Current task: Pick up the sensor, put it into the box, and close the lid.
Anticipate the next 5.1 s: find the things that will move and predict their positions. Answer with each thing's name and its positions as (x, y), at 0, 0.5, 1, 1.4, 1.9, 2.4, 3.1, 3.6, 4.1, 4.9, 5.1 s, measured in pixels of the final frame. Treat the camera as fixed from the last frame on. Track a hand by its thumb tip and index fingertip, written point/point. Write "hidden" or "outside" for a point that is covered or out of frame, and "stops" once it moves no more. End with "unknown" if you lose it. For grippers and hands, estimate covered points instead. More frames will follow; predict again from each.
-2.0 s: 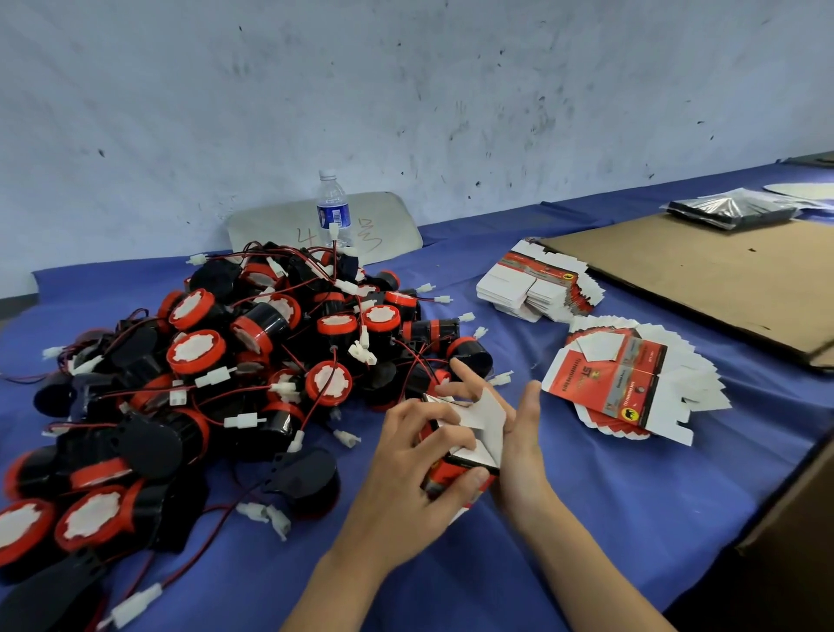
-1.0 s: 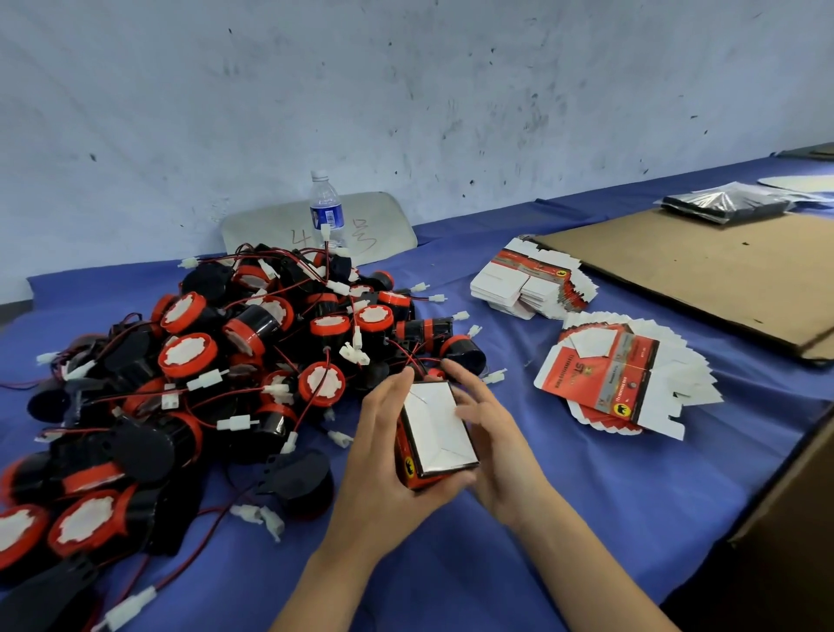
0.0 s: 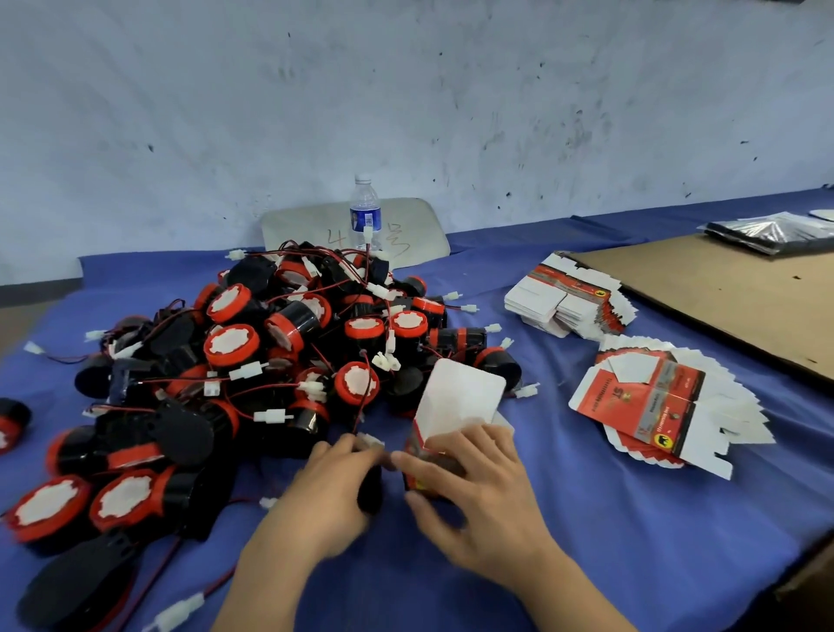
red and white packaging box: (453, 450) (453, 454) (469, 475) (469, 475) (459, 460) (459, 462) (453, 441) (449, 439) (451, 439) (464, 444) (462, 440)
red and black wired sensor: (357, 485) (293, 374) (443, 442) (453, 449) (439, 460) (438, 467) (440, 450) (441, 439) (439, 444) (466, 455) (463, 451)
left hand: (368, 497)/(394, 440) (281, 370)/(258, 347) (477, 454)/(440, 391) (485, 474)/(450, 428) (447, 465)/(443, 456) (453, 458)/(447, 464) (454, 456)/(464, 445) (463, 463)/(465, 433) (471, 459)/(476, 443) (474, 468)/(466, 392) (472, 465)/(451, 391)
right hand: (410, 481)/(397, 448) (411, 471)/(419, 423) (547, 425)/(555, 387) (535, 428)/(526, 404) (494, 429)/(494, 426) (503, 412)/(481, 418) (465, 445)/(454, 443) (478, 444)/(459, 454) (475, 433)/(494, 444) (484, 434)/(474, 426) (486, 444)/(477, 421)

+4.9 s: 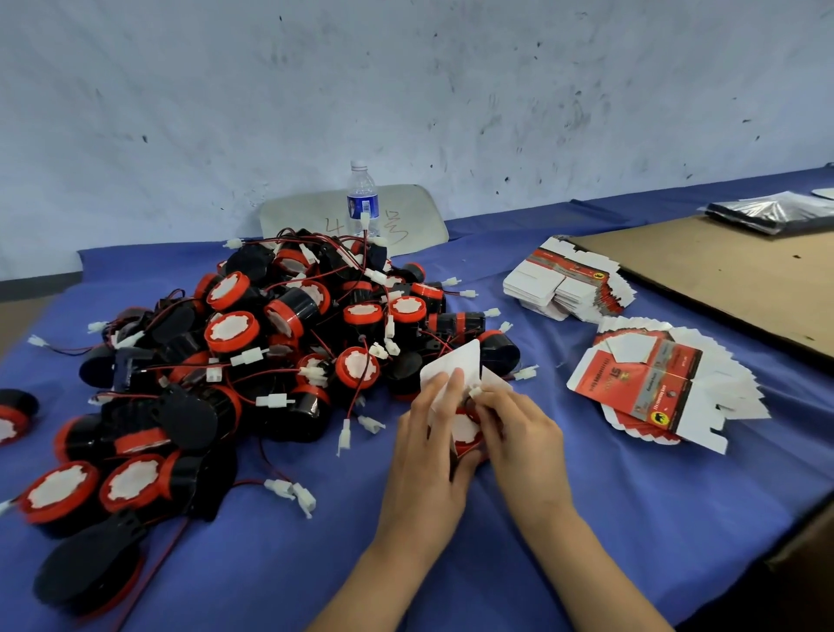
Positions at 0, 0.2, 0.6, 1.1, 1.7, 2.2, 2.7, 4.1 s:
red and white packaging box: (463, 424) (461, 421) (462, 422) (462, 415) (460, 411) (462, 416) (472, 422) (478, 441)
left hand: (473, 447)/(463, 372) (471, 444)/(449, 371) (465, 437)/(480, 398) (446, 435)/(456, 373) (440, 442)/(453, 379) (470, 434)/(476, 392) (469, 438)/(482, 411) (447, 430)/(457, 423)
right hand: (483, 415)/(473, 407) (485, 424)/(476, 402) (477, 420)/(477, 409) (488, 387)/(471, 382) (467, 412)/(459, 409) (487, 398)/(473, 422) (507, 374)/(514, 405) (477, 435)/(462, 406)

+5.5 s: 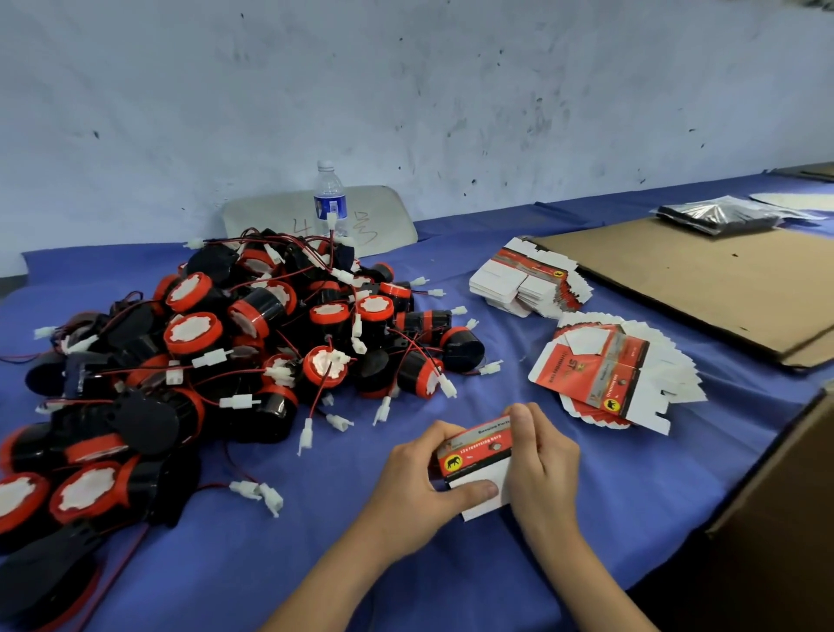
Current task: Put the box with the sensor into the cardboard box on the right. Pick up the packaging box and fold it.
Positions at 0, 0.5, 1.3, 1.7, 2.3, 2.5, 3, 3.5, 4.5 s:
red and white packaging box: (477, 465) (635, 345) hidden hidden hidden hidden hidden hidden hidden
red and white packaging box: (601, 369) (601, 369) (603, 367) (608, 356) (556, 291) (440, 403) (427, 407) (469, 415) (466, 415)
left hand: (496, 485)/(479, 447) (462, 443)/(457, 417) (466, 459)/(480, 439) (466, 458)/(483, 446) (467, 430)/(436, 372) (384, 404)/(404, 389) (409, 431)/(367, 348) (509, 507)/(451, 383) (415, 444)/(456, 372)
right hand: (520, 408)/(505, 440) (685, 337)/(614, 323) (581, 432)/(591, 354) (638, 377)/(610, 360) (625, 290)/(620, 260) (494, 381)/(478, 361) (466, 394)/(461, 381) (457, 412)/(474, 378) (492, 378)/(469, 362)

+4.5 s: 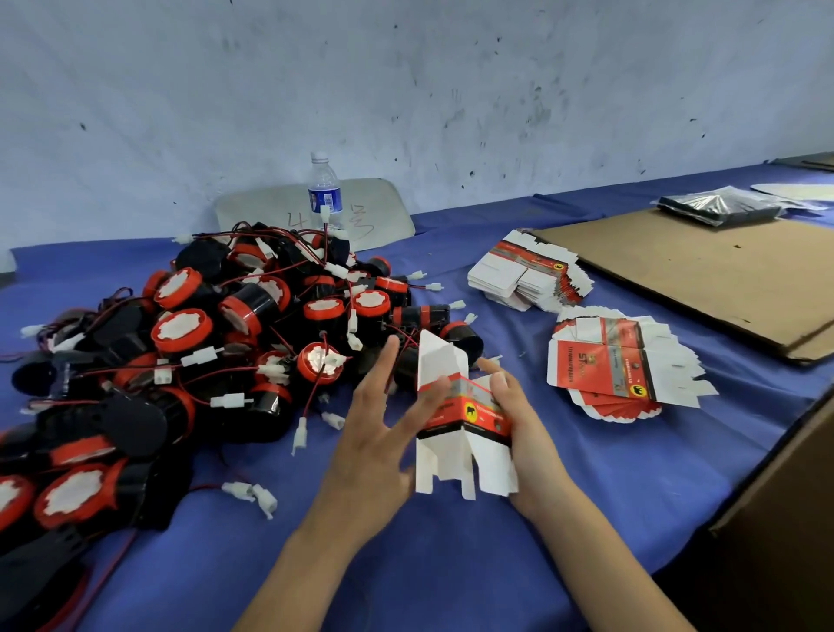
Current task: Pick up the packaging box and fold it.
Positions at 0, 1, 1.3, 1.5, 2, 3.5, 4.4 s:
red and white packaging box: (464, 414) (444, 404) (451, 416) (440, 420) (442, 411) (435, 423) (457, 426)
left hand: (412, 443)/(453, 370) (453, 439)/(427, 375) (433, 422)/(433, 381) (408, 436)/(423, 383) (456, 433)/(392, 343) (470, 459)/(430, 401) (465, 445)/(432, 364)
right hand: (491, 375)/(467, 358) (476, 396)/(460, 371) (480, 399)/(467, 370) (464, 403)/(459, 366) (474, 397)/(457, 384) (442, 427)/(449, 429) (450, 414)/(445, 370)

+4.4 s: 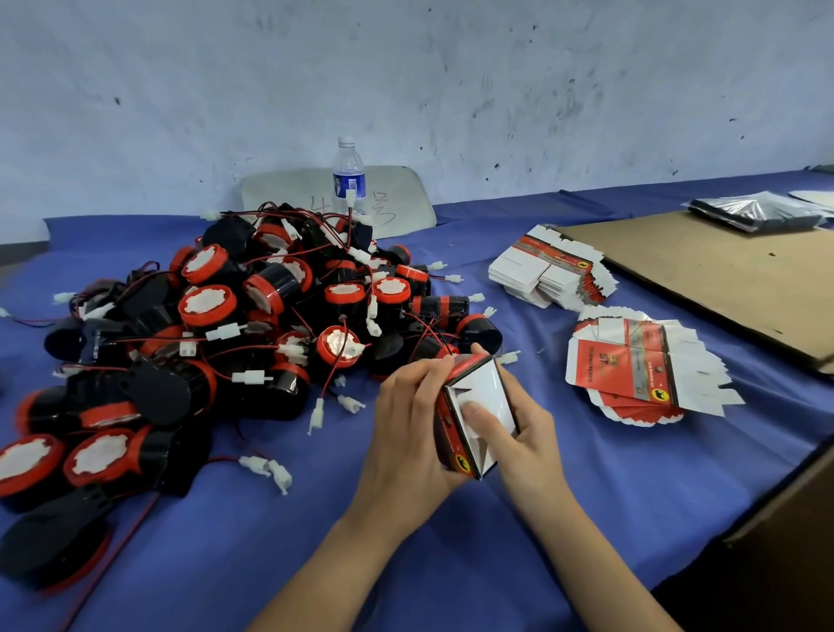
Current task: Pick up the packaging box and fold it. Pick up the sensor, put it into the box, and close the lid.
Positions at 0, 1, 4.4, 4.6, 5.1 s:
red and white packaging box: (473, 417) (453, 428) (483, 414) stops
red and black wired sensor: (345, 297) (345, 297) (471, 423) (471, 424) (479, 423)
left hand: (481, 437)/(453, 353) (484, 469)/(448, 364) (491, 455)/(480, 422) (490, 450)/(477, 421) (500, 447)/(488, 368)
right hand: (467, 405)/(465, 360) (475, 432)/(469, 349) (518, 399)/(517, 388) (545, 381)/(568, 365) (499, 399)/(494, 380)

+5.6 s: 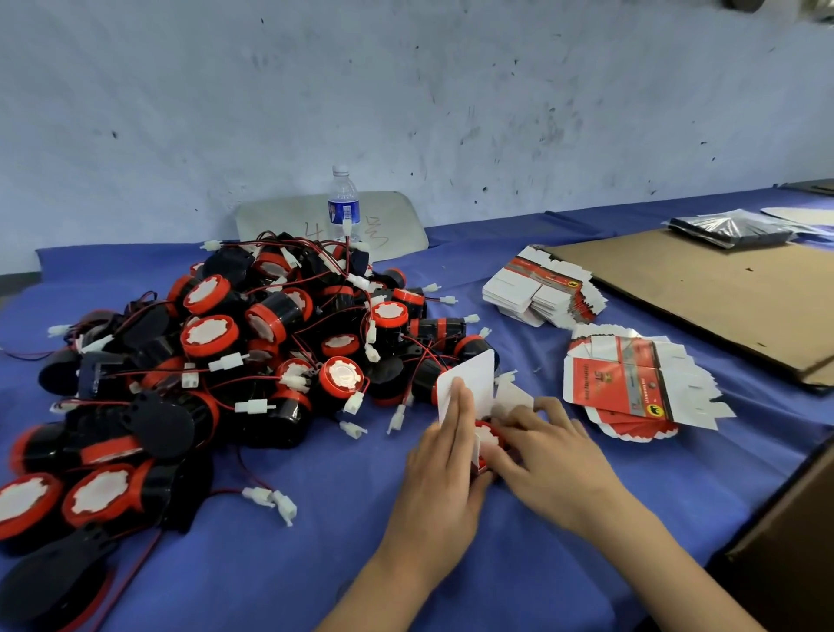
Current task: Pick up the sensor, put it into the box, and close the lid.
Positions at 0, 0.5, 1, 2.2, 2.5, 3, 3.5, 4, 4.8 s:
red and white packaging box: (482, 437) (481, 439) (483, 443) (478, 442) (476, 441) (460, 446) (460, 442) (461, 443) (494, 464)
left hand: (495, 463)/(465, 392) (483, 461)/(497, 414) (475, 457)/(497, 404) (472, 449)/(489, 436) (465, 444)/(486, 431) (440, 440)/(442, 416) (428, 438)/(436, 434) (429, 437)/(433, 419) (486, 498)/(468, 442)
right hand: (486, 436)/(478, 430) (496, 450)/(500, 387) (503, 432)/(496, 405) (463, 360)/(465, 400) (463, 398)/(446, 384) (460, 438)/(436, 407) (463, 449)/(436, 411) (460, 454)/(429, 404) (489, 448)/(493, 435)

